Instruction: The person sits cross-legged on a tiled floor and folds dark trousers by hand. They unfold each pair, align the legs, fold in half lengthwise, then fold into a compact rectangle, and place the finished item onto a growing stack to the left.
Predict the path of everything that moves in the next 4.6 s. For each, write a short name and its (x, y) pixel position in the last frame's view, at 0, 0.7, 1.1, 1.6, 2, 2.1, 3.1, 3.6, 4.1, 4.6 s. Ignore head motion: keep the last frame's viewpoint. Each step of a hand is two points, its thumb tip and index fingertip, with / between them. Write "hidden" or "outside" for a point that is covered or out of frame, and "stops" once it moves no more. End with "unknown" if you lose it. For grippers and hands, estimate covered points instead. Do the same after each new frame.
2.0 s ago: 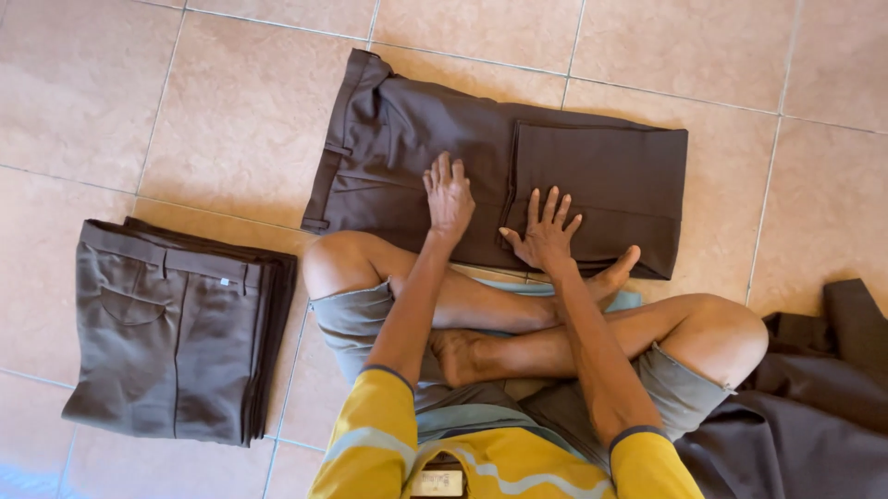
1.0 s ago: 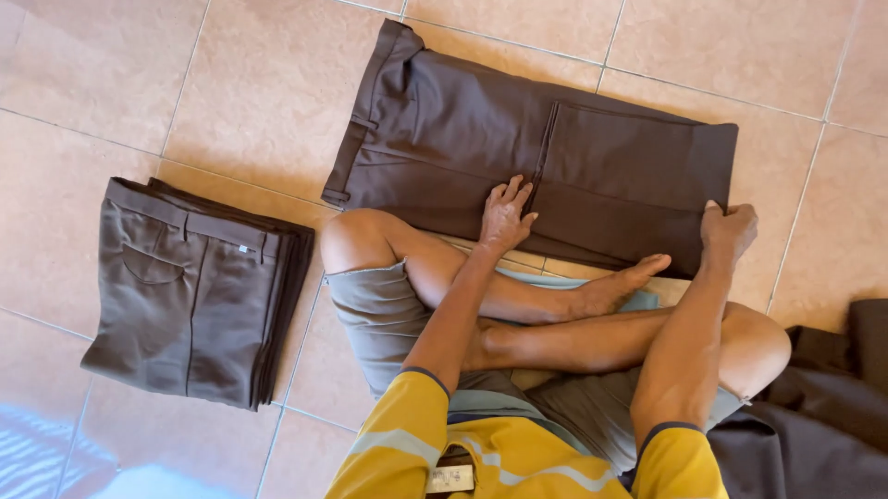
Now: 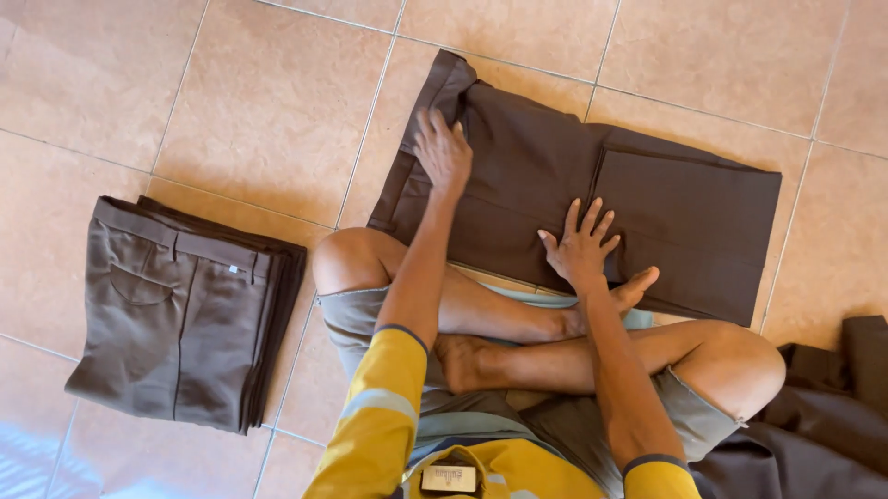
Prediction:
dark brown trousers: (569, 194) (578, 196) (580, 196) (579, 195) (579, 195) (580, 195) (557, 180) (552, 180) (521, 166) (539, 182)
left hand: (461, 132)/(441, 118) (436, 83)/(444, 103) (395, 73)/(445, 80) (422, 87)/(455, 88) (417, 140)/(405, 144) (414, 151)/(405, 151) (484, 219)/(471, 170) (568, 245)/(583, 215) (521, 234)/(534, 209) (554, 288)/(573, 243)
right hand: (541, 234)/(577, 203) (542, 231)/(577, 200) (542, 230)/(579, 199) (543, 233)/(580, 203) (541, 231)/(577, 200) (541, 231)/(578, 199) (537, 209)/(566, 183) (669, 219)/(672, 212) (688, 226)/(703, 234) (705, 122)/(716, 119)

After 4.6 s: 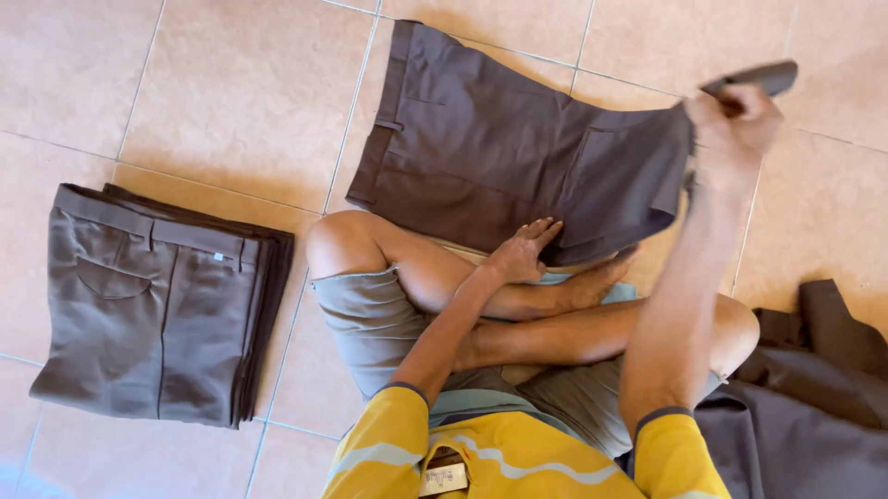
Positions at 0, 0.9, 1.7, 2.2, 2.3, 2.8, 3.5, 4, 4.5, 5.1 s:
dark brown trousers: (527, 159) (512, 152) (506, 148) (511, 152) (510, 152) (509, 125) (526, 137) (520, 126) (512, 137) (536, 140)
left hand: (540, 265)/(558, 221) (502, 226)/(504, 219) (409, 175)/(395, 177) (426, 162)/(409, 178) (431, 165)/(413, 176) (461, 78)/(450, 75) (524, 253)/(544, 213) (510, 238)/(508, 205) (496, 203)/(494, 192) (470, 207)/(461, 202)
right hand: (688, 94)/(698, 92) (594, 189)/(602, 195) (577, 188)/(589, 193) (578, 193)/(595, 197) (578, 193)/(594, 196) (605, 172)/(593, 200) (617, 182)/(598, 197) (574, 185)/(598, 182) (582, 205)/(591, 210) (571, 205)/(585, 176)

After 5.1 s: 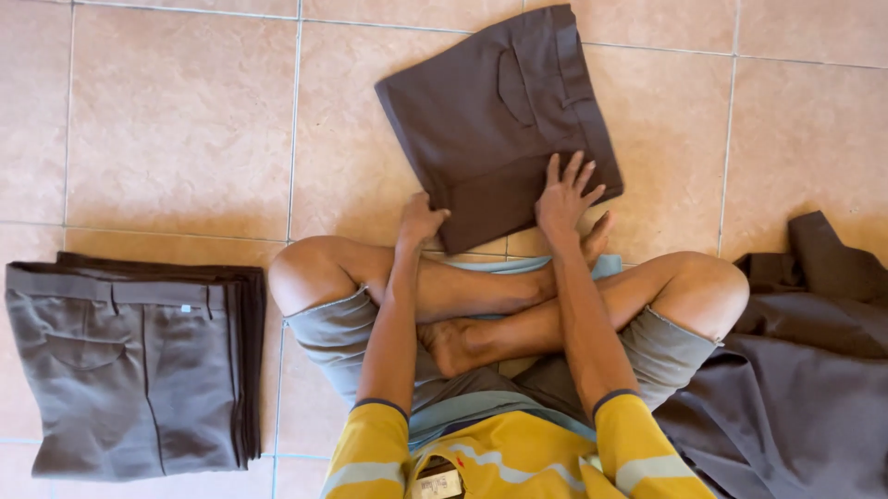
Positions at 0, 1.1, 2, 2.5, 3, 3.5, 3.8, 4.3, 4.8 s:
dark brown trousers: (499, 132) (502, 131) (455, 134) (462, 137) (459, 139) (463, 136) (468, 129) (471, 141) (475, 142)
left hand: (446, 212)/(435, 208) (395, 125)/(378, 121) (464, 200)/(456, 175) (495, 234)/(479, 174) (460, 173)/(415, 140) (478, 195)/(422, 150) (479, 201)/(428, 156) (409, 207)/(369, 184) (420, 197)/(404, 172)
right hand: (547, 192)/(555, 160) (502, 265)/(479, 246) (523, 203)/(550, 201) (541, 187)/(574, 165) (510, 170)/(531, 144) (548, 162)/(564, 162) (520, 157)/(545, 133) (561, 176)/(577, 180) (549, 171)/(581, 154)

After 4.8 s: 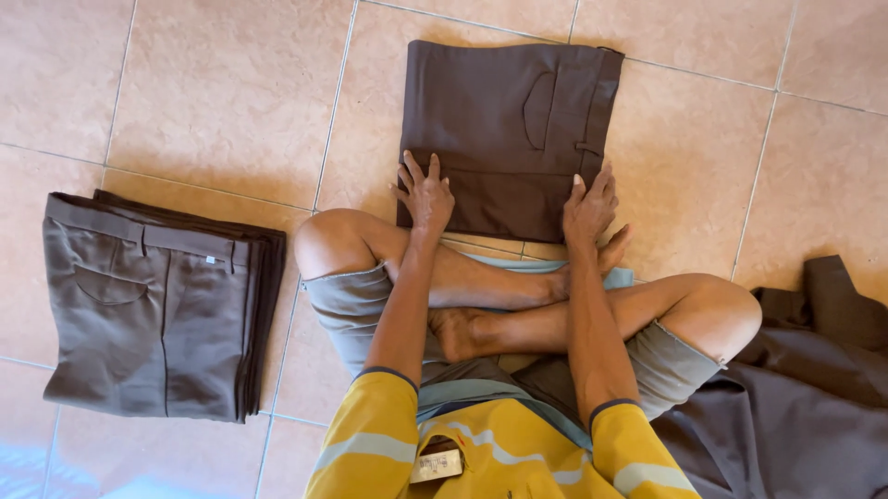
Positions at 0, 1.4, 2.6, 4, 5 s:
dark brown trousers: (506, 139) (500, 156) (235, 193) (153, 314) (153, 314)
left hand: (445, 185)/(433, 158) (406, 174)/(396, 180) (157, 260)/(149, 272) (163, 400)/(109, 456) outside
right hand: (574, 177)/(608, 165) (558, 181)/(577, 175) (309, 122)/(331, 127) (216, 234)/(210, 189) outside

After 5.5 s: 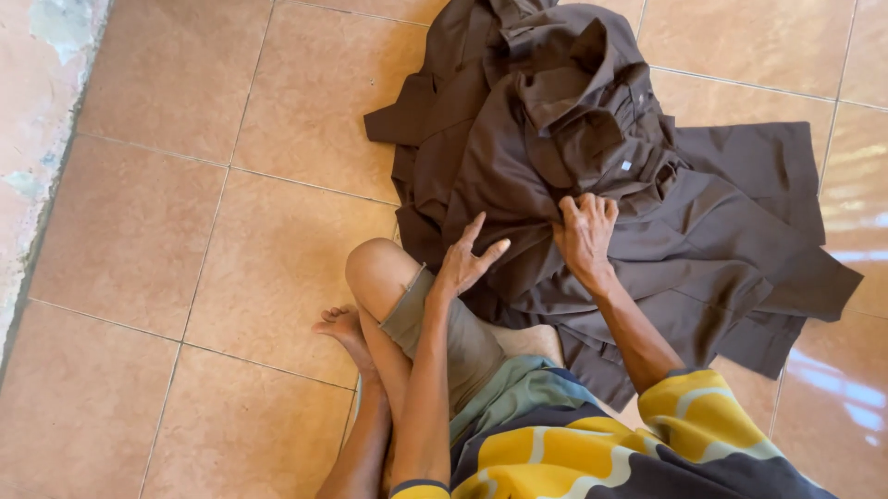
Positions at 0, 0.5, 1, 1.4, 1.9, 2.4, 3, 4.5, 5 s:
dark brown trousers: (583, 173) (556, 242) (474, 284) (254, 373) (267, 415) (273, 419) outside (269, 425) (267, 430)
left hand: (506, 244)/(482, 216) (461, 266)/(457, 241) (408, 333)/(403, 312) (237, 462)/(214, 459) (290, 460)/(265, 482) (320, 449)/(283, 467) outside (337, 446)/(280, 450) (331, 450)/(321, 451)
right hand: (553, 229)/(562, 212) (473, 336)/(476, 282) (511, 327)/(504, 274) (359, 365)/(355, 344) (305, 435)/(272, 405) (392, 380)/(354, 375) outside (290, 372)/(299, 357) (255, 383)/(269, 378)

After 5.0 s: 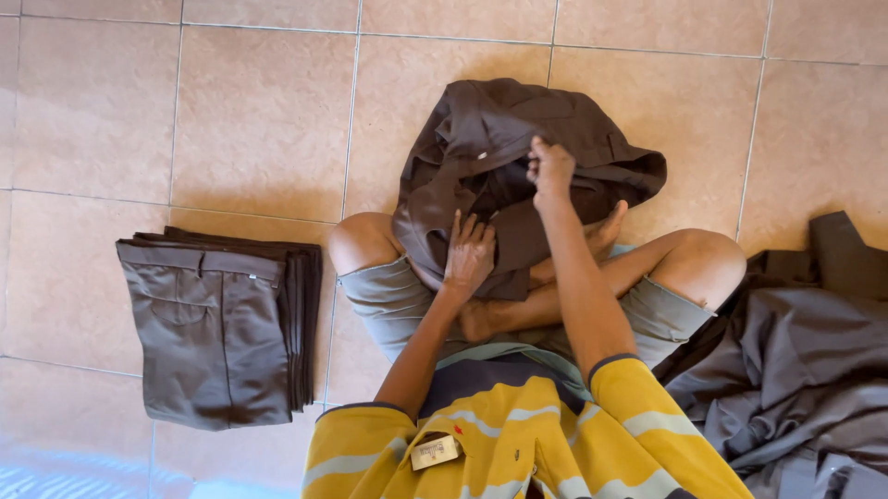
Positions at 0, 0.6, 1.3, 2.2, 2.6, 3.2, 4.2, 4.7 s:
dark brown trousers: (506, 169) (507, 170) (504, 171) (526, 186) (512, 177) (476, 184) (463, 160) (463, 159)
left hand: (490, 235)/(489, 226) (494, 215)/(503, 160) (512, 207)/(501, 191) (499, 194)/(483, 153) (562, 267)/(574, 213) (385, 157)/(390, 160) (342, 153)/(346, 156) (351, 166)/(352, 160)
right hand: (538, 139)/(542, 152) (617, 176)/(623, 173) (587, 198)/(592, 222) (593, 246)/(590, 236) (575, 263)/(556, 260) (565, 214)/(568, 190) (556, 223)/(552, 203) (537, 212)/(538, 209)

